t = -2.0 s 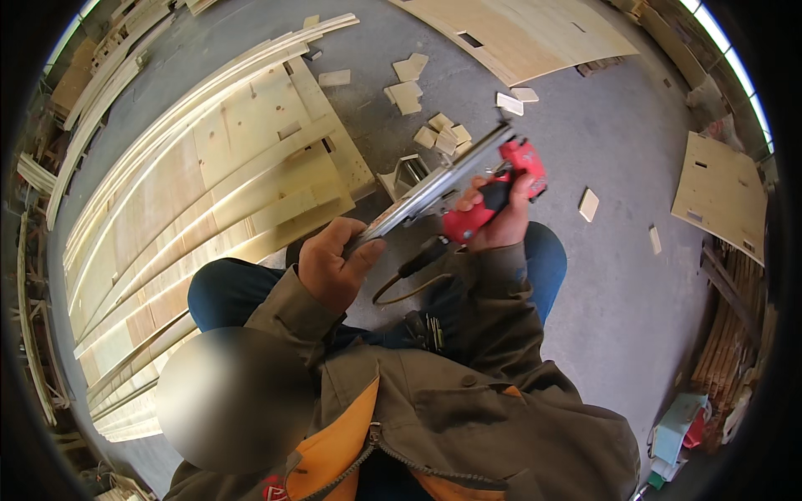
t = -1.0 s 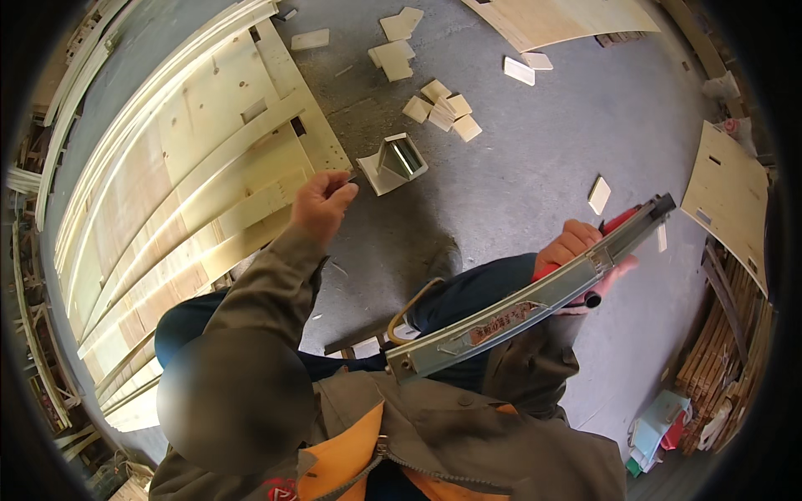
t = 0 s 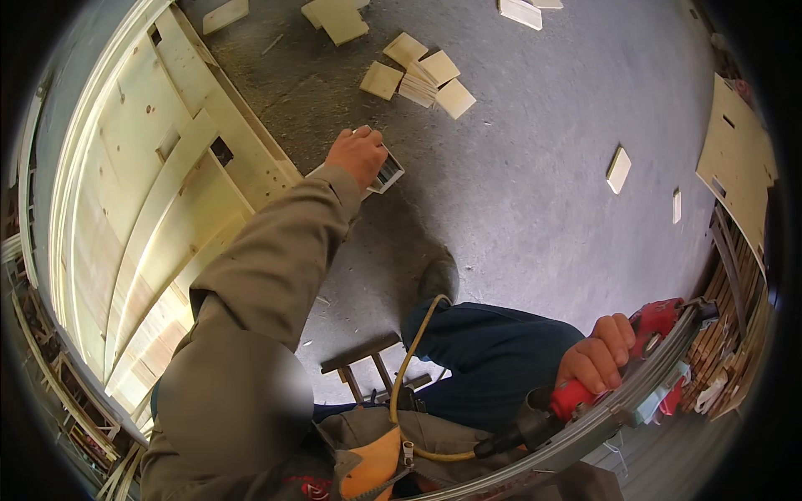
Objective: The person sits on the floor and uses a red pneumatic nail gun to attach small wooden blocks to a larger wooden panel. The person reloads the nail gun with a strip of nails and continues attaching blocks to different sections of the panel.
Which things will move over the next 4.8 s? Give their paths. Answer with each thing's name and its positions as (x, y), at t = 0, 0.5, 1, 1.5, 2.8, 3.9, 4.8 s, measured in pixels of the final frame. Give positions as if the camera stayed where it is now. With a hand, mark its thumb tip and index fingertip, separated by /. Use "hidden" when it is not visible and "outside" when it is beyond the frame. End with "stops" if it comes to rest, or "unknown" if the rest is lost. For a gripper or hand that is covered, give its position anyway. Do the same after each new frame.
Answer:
red pneumatic nail gun: (614, 388) (611, 392) (607, 385) (602, 381) (597, 374) (590, 371) (586, 368)
left hand: (374, 159)/(378, 159) (371, 158)/(374, 159) (370, 158)/(372, 160) (368, 156)/(373, 157) (362, 166)/(356, 165) (360, 153)/(349, 152) (359, 160)/(342, 147)
right hand: (644, 351)/(631, 343) (645, 353)/(627, 339) (658, 352)/(624, 335) (658, 349)/(622, 335) (652, 348)/(615, 339) (650, 345)/(609, 345) (644, 343)/(604, 341)

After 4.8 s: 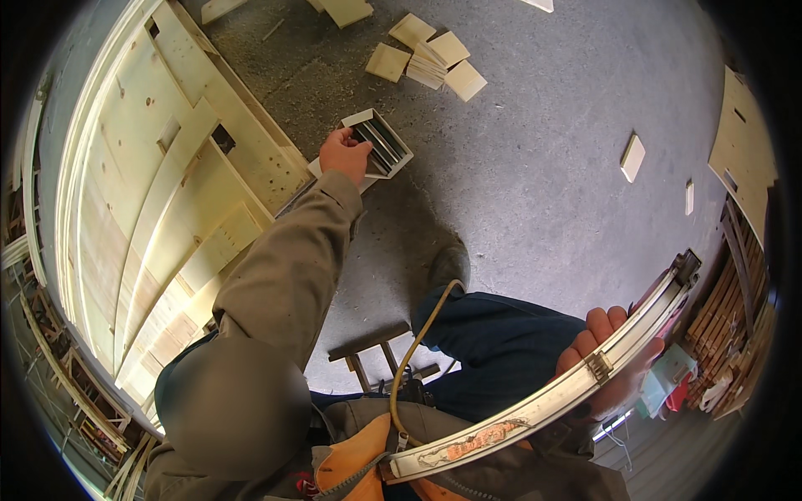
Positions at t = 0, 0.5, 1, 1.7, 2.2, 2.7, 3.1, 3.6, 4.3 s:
red pneumatic nail gun: (601, 366) (600, 367) (597, 367) (564, 429) (502, 473) (493, 479) (501, 476) (503, 475) outside
silver strip of nails: (375, 154) (375, 154) (367, 154) (255, 219) hidden outside outside hidden hidden
left hand: (366, 145)/(348, 131) (366, 143)/(353, 137) (348, 134)/(336, 132) (190, 243)/(180, 214) unknown
right hand: (660, 342)/(621, 338) (659, 343)/(620, 336) (658, 345)/(622, 327) (637, 413)/(584, 411) (584, 467)/(518, 465) (580, 463)/(527, 478) (585, 454)/(538, 473) (592, 453)/(553, 467) (616, 436)/(578, 439)

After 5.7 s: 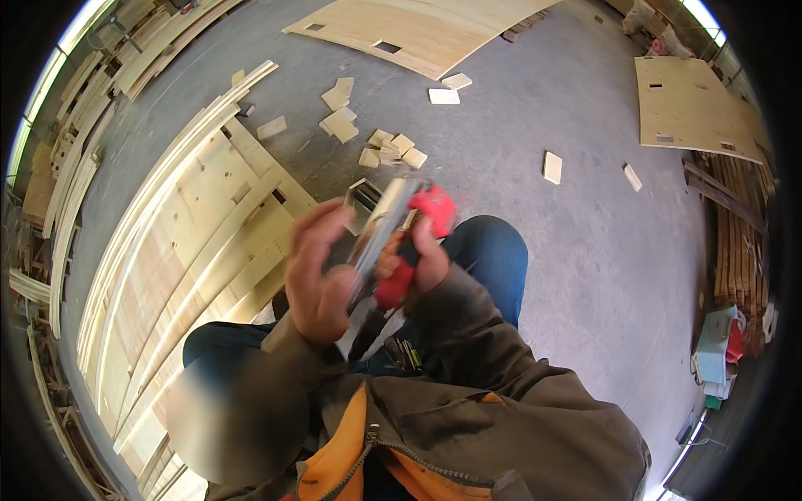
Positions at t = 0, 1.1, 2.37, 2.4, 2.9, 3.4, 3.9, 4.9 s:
red pneumatic nail gun: (396, 238) (424, 206) (314, 276) (314, 276) (311, 275) stops
left hand: (332, 274)/(336, 222) (172, 269)/(176, 250) (263, 291)/(246, 275) stops
right hand: (439, 211)/(409, 230) (455, 179)/(431, 180) (310, 299)/(313, 286) (309, 299)/(312, 286) (307, 294)/(309, 287) stops

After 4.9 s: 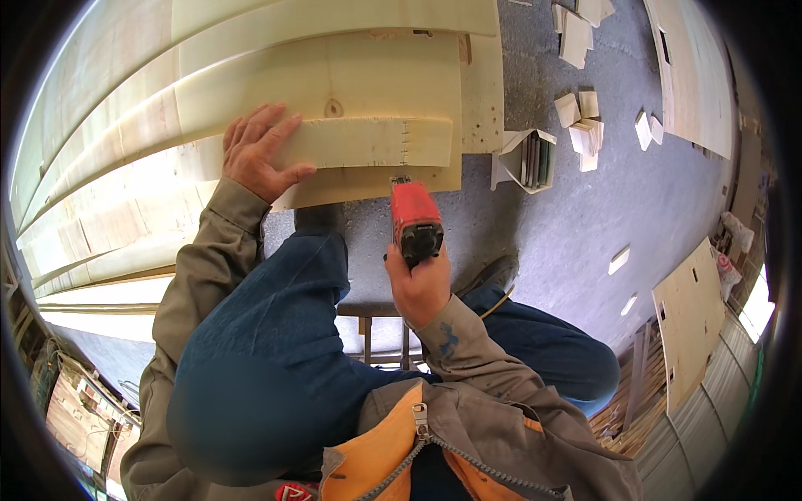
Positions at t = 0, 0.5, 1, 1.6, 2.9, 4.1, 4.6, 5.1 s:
red pneumatic nail gun: (415, 220) (433, 235) (516, 283) (570, 233) (543, 207) hidden hidden hidden
long wooden slat with stapled end: (207, 158) (207, 158) (192, 161) (197, 157) (183, 166) (148, 455) (80, 327) (95, 298)
left hand: (309, 168)/(293, 117) (297, 168)/(294, 112) (279, 163)/(283, 118) (278, 162)/(283, 118) (272, 169)/(275, 124) unknown
right hand: (390, 249)/(404, 227) (409, 266)/(421, 238) (511, 286)/(511, 265) (580, 221)/(578, 218) (563, 211)/(562, 216) (567, 407)/(599, 304) (590, 474)/(646, 391) (599, 429)/(620, 290)

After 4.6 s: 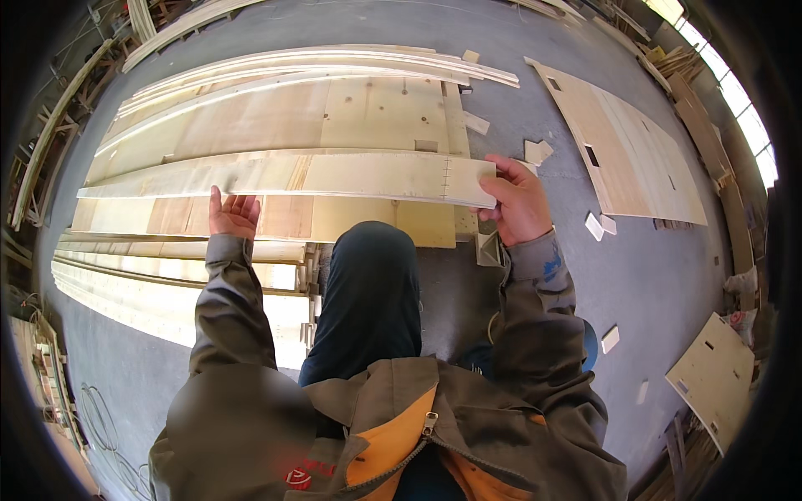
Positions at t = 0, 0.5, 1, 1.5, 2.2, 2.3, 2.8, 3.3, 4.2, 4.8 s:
long wooden slat with stapled end: (276, 173) (284, 178) (247, 185) (196, 187) (177, 197) (169, 197) (140, 240) (132, 272) (192, 276) (195, 275)
left hand: (215, 186)/(235, 190) (236, 175)/(237, 182) (243, 181)/(247, 187) (261, 179)/(264, 181) (251, 185)/(252, 186) (241, 186)/(243, 187) (187, 223)/(192, 222) (213, 261)/(240, 253) (227, 281)/(231, 287) (302, 300)/(280, 277)
right hand: (483, 178)/(480, 159) (481, 177)/(486, 176) (444, 203)/(449, 148) (425, 216)/(416, 157) (425, 224)/(414, 170) (417, 220)/(403, 167) (329, 227)/(312, 168) (284, 259)/(273, 202) (346, 207)/(357, 170) (352, 197)/(364, 164)

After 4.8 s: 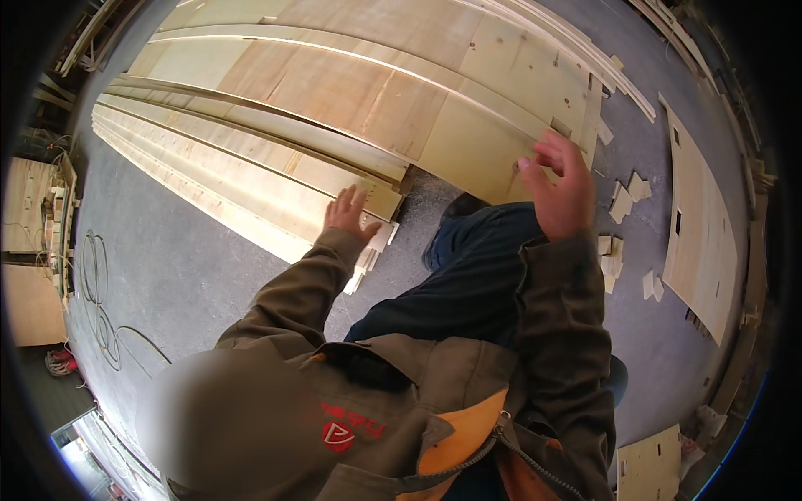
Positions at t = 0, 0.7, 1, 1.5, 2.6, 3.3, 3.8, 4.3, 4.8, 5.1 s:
long wooden slat with stapled end: (263, 153) (232, 139) (248, 143) (303, 79) stops
long wooden slat: (376, 54) (376, 54) (376, 54) (376, 54) (492, 75) (488, 89) (456, 79) (450, 77) (439, 73) (431, 77)
left hand: (376, 223)/(362, 190) (390, 213)/(386, 187) (383, 209)/(379, 191) (386, 212)/(381, 191) (471, 124)/(478, 91) (465, 128)/(477, 105) (462, 166)/(467, 141) (460, 154)/(464, 147) (470, 151)/(477, 142) (464, 150)/(476, 138)
right hand: (524, 163)/(548, 135) (639, 280)/(649, 270) (635, 297)/(647, 287) (631, 310)/(646, 301) (601, 308)/(614, 293) (597, 290)/(607, 275) (568, 244)/(574, 239) (574, 244)/(575, 241) (576, 234)/(579, 227) (577, 231)/(578, 227)

